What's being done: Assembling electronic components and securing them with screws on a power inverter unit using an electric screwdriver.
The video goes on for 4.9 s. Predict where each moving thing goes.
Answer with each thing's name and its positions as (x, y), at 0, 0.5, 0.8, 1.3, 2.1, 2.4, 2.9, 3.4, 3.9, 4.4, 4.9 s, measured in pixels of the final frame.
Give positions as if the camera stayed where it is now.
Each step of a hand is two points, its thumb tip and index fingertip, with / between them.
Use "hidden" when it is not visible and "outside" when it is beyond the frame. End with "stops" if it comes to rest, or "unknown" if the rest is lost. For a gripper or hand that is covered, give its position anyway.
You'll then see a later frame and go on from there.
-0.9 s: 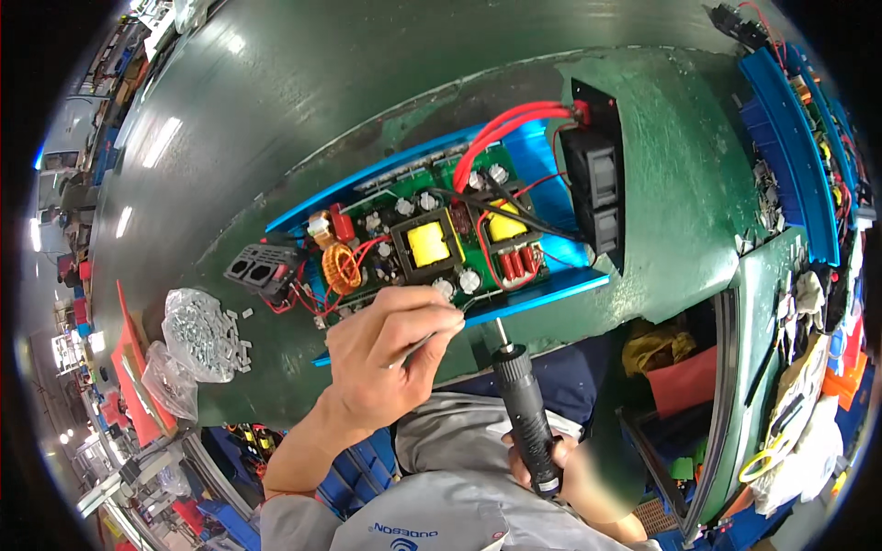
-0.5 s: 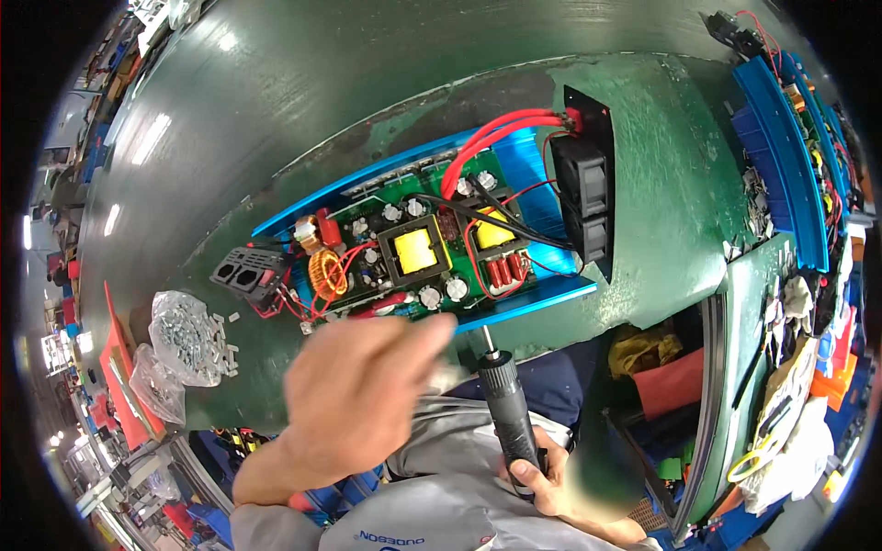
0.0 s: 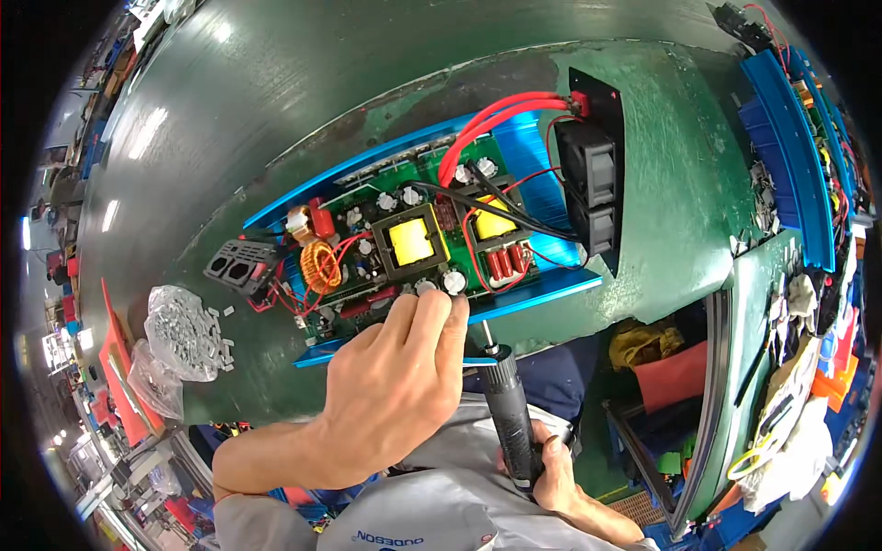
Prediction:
black electric screwdriver: (509, 410) (538, 395) (574, 377) (598, 364) (483, 386) (473, 387) (486, 404) (498, 407) (503, 408) (503, 400) (564, 385)
small metal clamp bar: hidden hidden hidden (229, 350) (352, 245) (403, 258) (428, 281) (447, 282) hidden hidden hidden
left hand: (441, 340)/(451, 300) (443, 326)/(458, 299) (261, 353)/(256, 343) (232, 358)/(220, 344) (320, 261)/(323, 222) (372, 257)/(388, 245) (407, 286)/(403, 277) (419, 296)/(414, 282) (393, 331)/(433, 301) (419, 331)/(427, 291) (232, 303)/(226, 288)
right hand: (553, 446)/(499, 432) (583, 416)/(522, 416) (604, 413)/(558, 393) (616, 403)/(581, 371) (523, 427)/(503, 394) (521, 424)/(494, 390) (541, 406)/(464, 426) (545, 409)/(467, 431) (553, 414)/(474, 432) (546, 413)/(480, 413) (595, 409)/(547, 391)

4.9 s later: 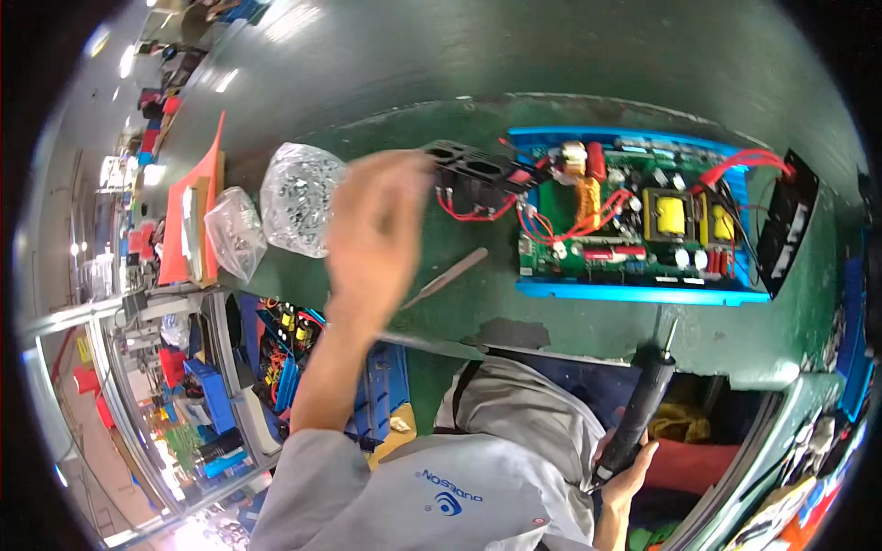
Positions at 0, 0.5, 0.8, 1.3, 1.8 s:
black electric screwdriver: (638, 410) (567, 369) (552, 376) stops
left hand: (425, 191)/(424, 174) (334, 170)/(330, 157) (530, 232)/(533, 219) (551, 230)/(559, 220) (551, 225)/(560, 220)
right hand: (656, 440)/(618, 411) (588, 425)/(576, 392) (576, 421)/(565, 389) (584, 413)/(556, 383) (591, 396)/(529, 399)

